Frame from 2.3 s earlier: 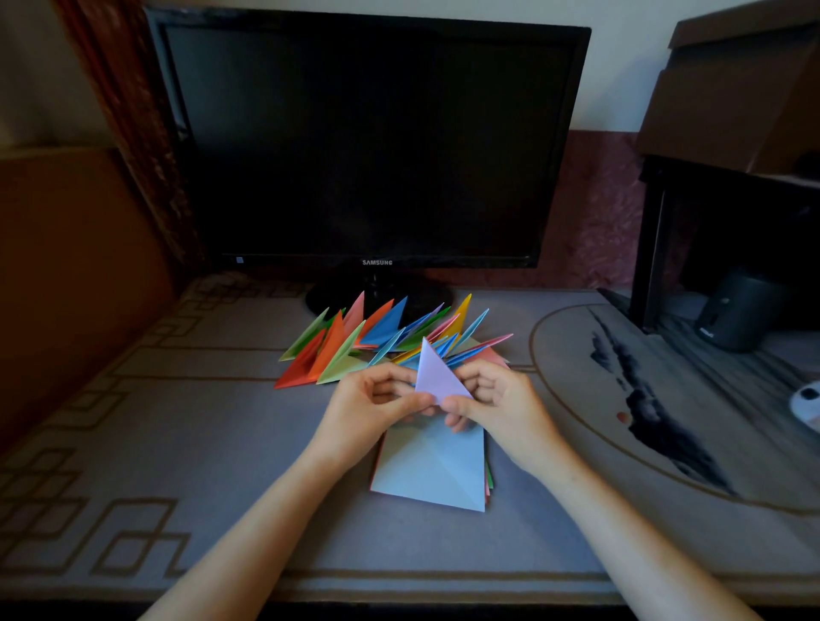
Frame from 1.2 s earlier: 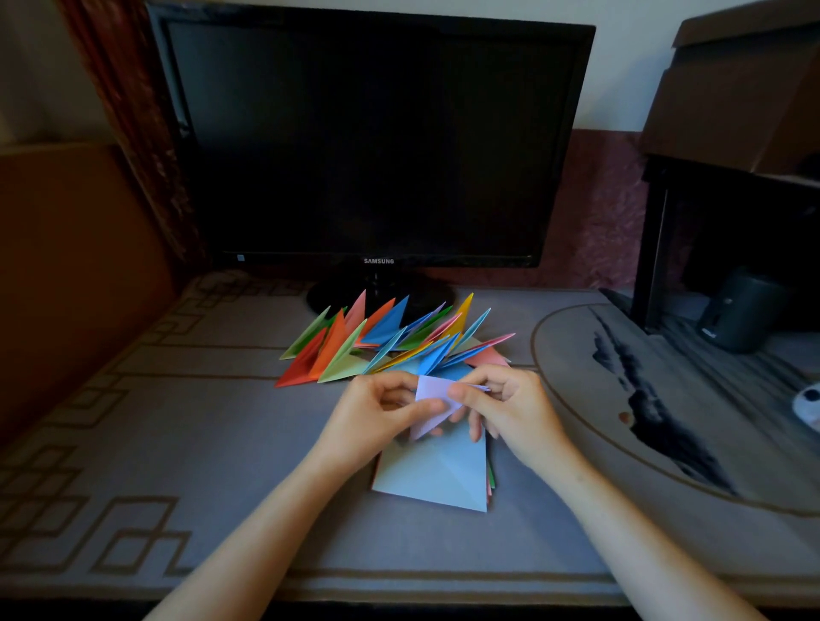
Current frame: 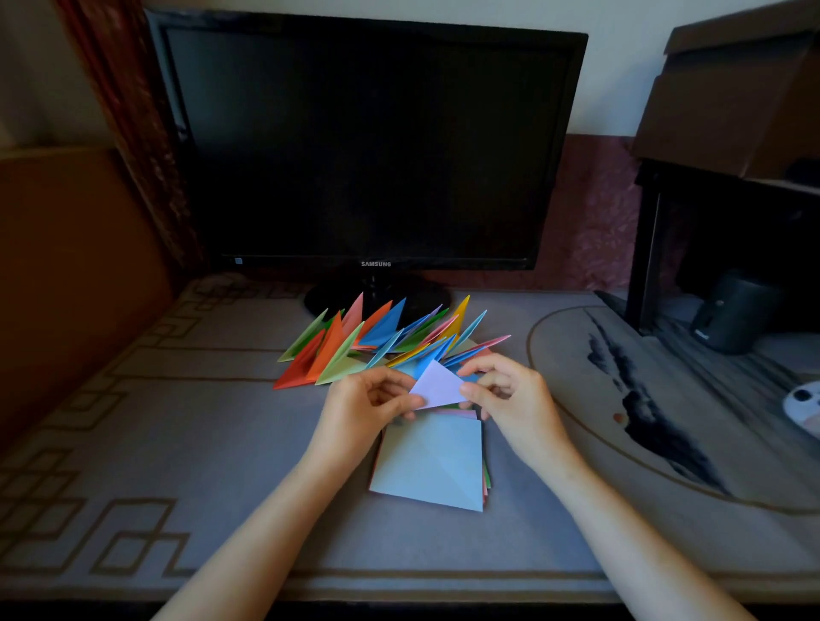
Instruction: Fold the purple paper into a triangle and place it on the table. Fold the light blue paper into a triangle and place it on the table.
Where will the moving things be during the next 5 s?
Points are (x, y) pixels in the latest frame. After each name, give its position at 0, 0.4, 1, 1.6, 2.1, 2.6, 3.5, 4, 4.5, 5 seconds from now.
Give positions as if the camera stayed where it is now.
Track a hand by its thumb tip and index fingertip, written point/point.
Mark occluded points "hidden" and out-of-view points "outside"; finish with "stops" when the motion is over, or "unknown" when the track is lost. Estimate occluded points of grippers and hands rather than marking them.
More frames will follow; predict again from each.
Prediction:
purple paper: (438, 387) (464, 382) (464, 385) (459, 387) (464, 380) stops
light blue paper: (430, 460) (430, 460) (429, 452) (427, 449) (427, 443) (433, 400) (435, 380) (433, 383) (446, 379) (436, 375)
left hand: (424, 400)/(418, 389) (419, 390)/(420, 387) (436, 440)/(425, 400) (431, 435)/(424, 392) (435, 434)/(428, 375) (419, 393)/(418, 384) (410, 362)/(434, 377) (433, 411)/(423, 390) (417, 385)/(425, 344) (435, 400)/(427, 379)
right hand: (460, 387)/(460, 377) (492, 381)/(482, 377) (487, 384)/(478, 380) (464, 376)/(454, 367) (436, 424)/(449, 417) (458, 388)/(464, 390) (449, 388)/(454, 378) (438, 409)/(447, 364) (451, 402)/(457, 385) (442, 397)/(450, 383)

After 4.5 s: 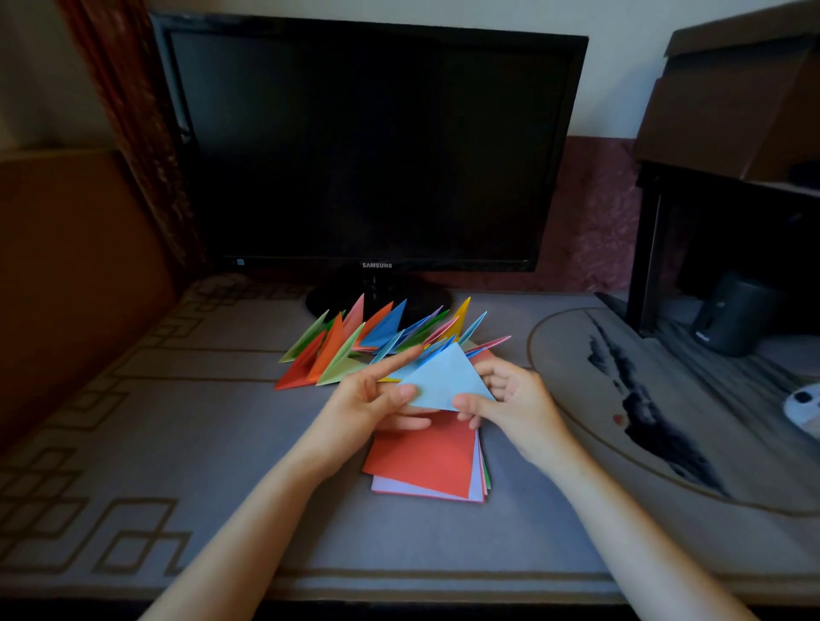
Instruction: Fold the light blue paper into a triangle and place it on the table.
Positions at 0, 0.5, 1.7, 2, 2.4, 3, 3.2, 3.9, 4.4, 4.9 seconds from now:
light blue paper: (446, 380) (436, 376) (424, 379) (427, 389) (432, 368) (431, 373) (438, 380) (427, 393) (435, 401) (443, 391)
left hand: (417, 387)/(425, 345) (435, 401)/(427, 380) (407, 377)/(415, 372) (419, 388)/(421, 374) (415, 376)/(427, 376) (428, 395)/(423, 382) (431, 403)/(429, 393) (414, 379)/(425, 370) (443, 406)/(424, 364) (431, 406)/(426, 388)
right hand: (451, 403)/(457, 386) (442, 398)/(450, 384) (479, 372)/(457, 336) (451, 401)/(443, 388) (450, 388)/(450, 388) (444, 398)/(459, 358) (435, 408)/(440, 376) (449, 376)/(447, 355) (451, 387)/(461, 385) (463, 387)/(466, 379)

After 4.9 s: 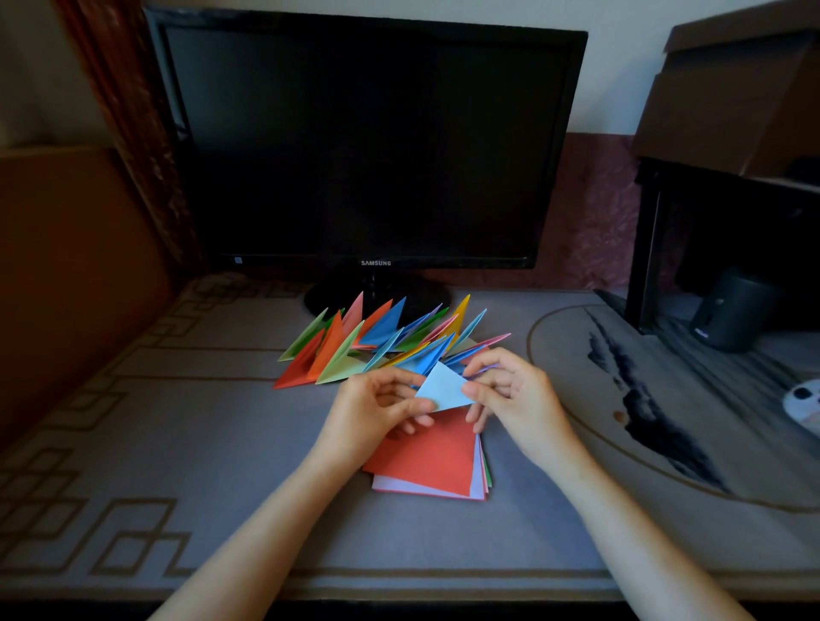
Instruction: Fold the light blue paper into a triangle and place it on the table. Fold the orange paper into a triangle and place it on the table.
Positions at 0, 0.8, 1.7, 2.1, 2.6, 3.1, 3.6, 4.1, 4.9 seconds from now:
light blue paper: (443, 389) (499, 401) (471, 380) stops
orange paper: (425, 455) (425, 455) (431, 448) (431, 445) (429, 427) (429, 400) (423, 395) (424, 393) (436, 384)
left hand: (431, 404)/(426, 386) (423, 400)/(427, 395) (444, 446)/(431, 392) (443, 446)/(434, 387) (439, 434)/(425, 351) (414, 388)/(416, 379) (408, 381)/(412, 376) (409, 384)/(413, 380) (434, 412)/(422, 392)
right hand: (464, 385)/(466, 377) (523, 390)/(513, 387) (487, 393)/(488, 360) (500, 364)/(486, 360) (454, 409)/(460, 402) (466, 380)/(463, 368) (442, 445)/(431, 382) (458, 426)/(439, 391) (449, 402)/(460, 370)

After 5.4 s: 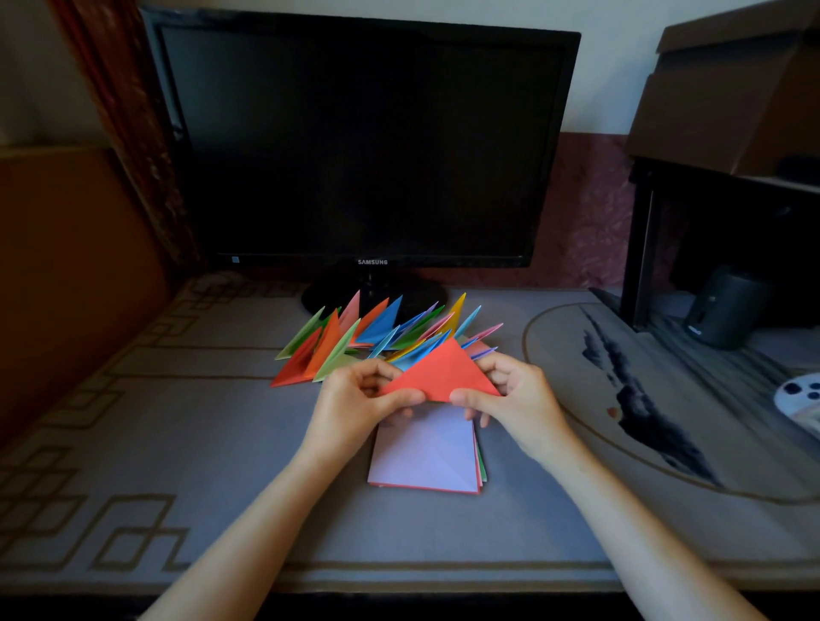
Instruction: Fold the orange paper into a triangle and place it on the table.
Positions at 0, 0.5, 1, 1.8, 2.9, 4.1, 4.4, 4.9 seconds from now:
orange paper: (445, 376) (448, 365) (428, 362) (424, 371) (438, 377) (433, 408) (437, 388) (496, 342)
left hand: (426, 396)/(407, 387) (430, 393)/(420, 359) (418, 379)/(408, 374) (407, 377)/(411, 368) (433, 402)/(432, 393) (433, 391)/(439, 369) (437, 408)/(434, 389) (415, 388)/(414, 374)
right hand: (449, 397)/(461, 383) (452, 382)/(459, 371) (434, 398)/(444, 372) (477, 387)/(448, 348) (439, 401)/(453, 359) (445, 390)/(444, 375) (460, 379)/(461, 374) (534, 346)/(514, 339)

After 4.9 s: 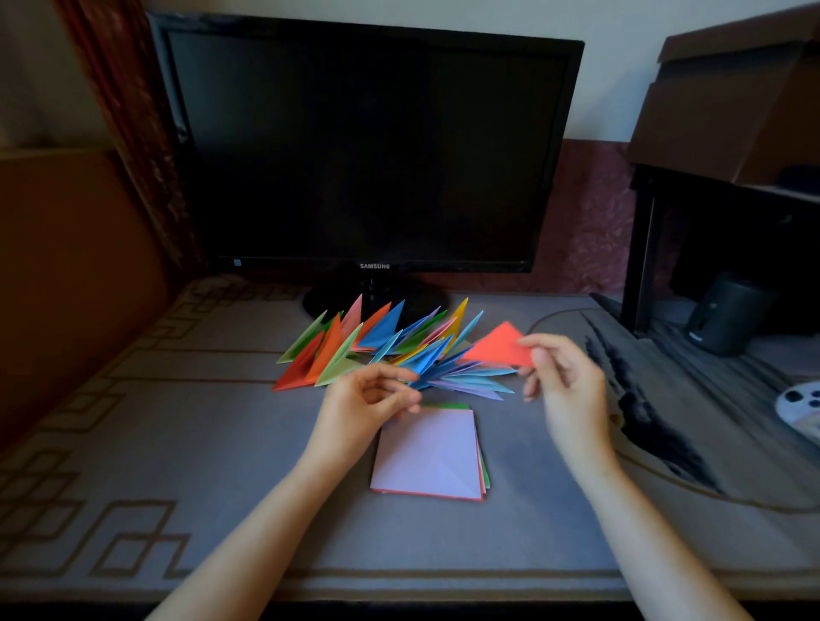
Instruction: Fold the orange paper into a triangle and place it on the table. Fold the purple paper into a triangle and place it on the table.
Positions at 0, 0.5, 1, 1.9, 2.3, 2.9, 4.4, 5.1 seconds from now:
orange paper: (501, 348) (504, 385) (519, 366) stops
purple paper: (428, 452) (428, 452) (429, 453) (431, 434) (433, 401) (437, 380) (468, 364) (423, 361)
left hand: (418, 394)/(417, 380) (446, 440)/(440, 408) (445, 447)/(436, 402) (439, 429)/(419, 353) (418, 394)/(418, 387) (418, 378)/(428, 395) (392, 363)/(380, 344) (410, 373)/(405, 373)
right hand: (537, 352)/(518, 345) (537, 380)/(514, 374) (513, 373)/(506, 348) (454, 414)/(464, 407) (465, 388)/(467, 379) (452, 407)/(451, 398) (471, 385)/(476, 378) (444, 405)/(452, 382)

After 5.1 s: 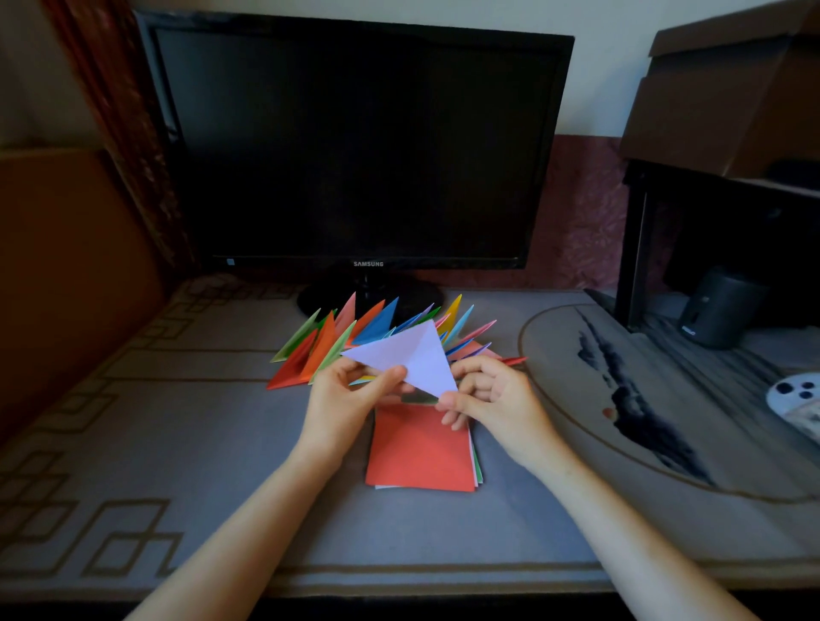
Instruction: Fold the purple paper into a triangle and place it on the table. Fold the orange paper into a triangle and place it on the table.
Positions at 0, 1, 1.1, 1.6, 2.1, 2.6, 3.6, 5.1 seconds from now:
purple paper: (414, 357) (424, 384) (423, 376) (427, 374) (439, 378) (425, 388) (434, 385) (486, 382)
left hand: (402, 369)/(398, 370) (415, 386)/(422, 385) (416, 387)/(423, 374) (425, 400)/(421, 386) (433, 403)/(429, 389) (410, 377)/(417, 369) (423, 396)/(421, 384) (438, 441)/(425, 396)
right hand: (437, 401)/(445, 378) (448, 394)/(440, 382) (447, 392)/(442, 384) (444, 392)/(446, 390) (432, 407)/(436, 364) (433, 400)/(437, 366) (459, 381)/(446, 380) (502, 383)/(491, 367)

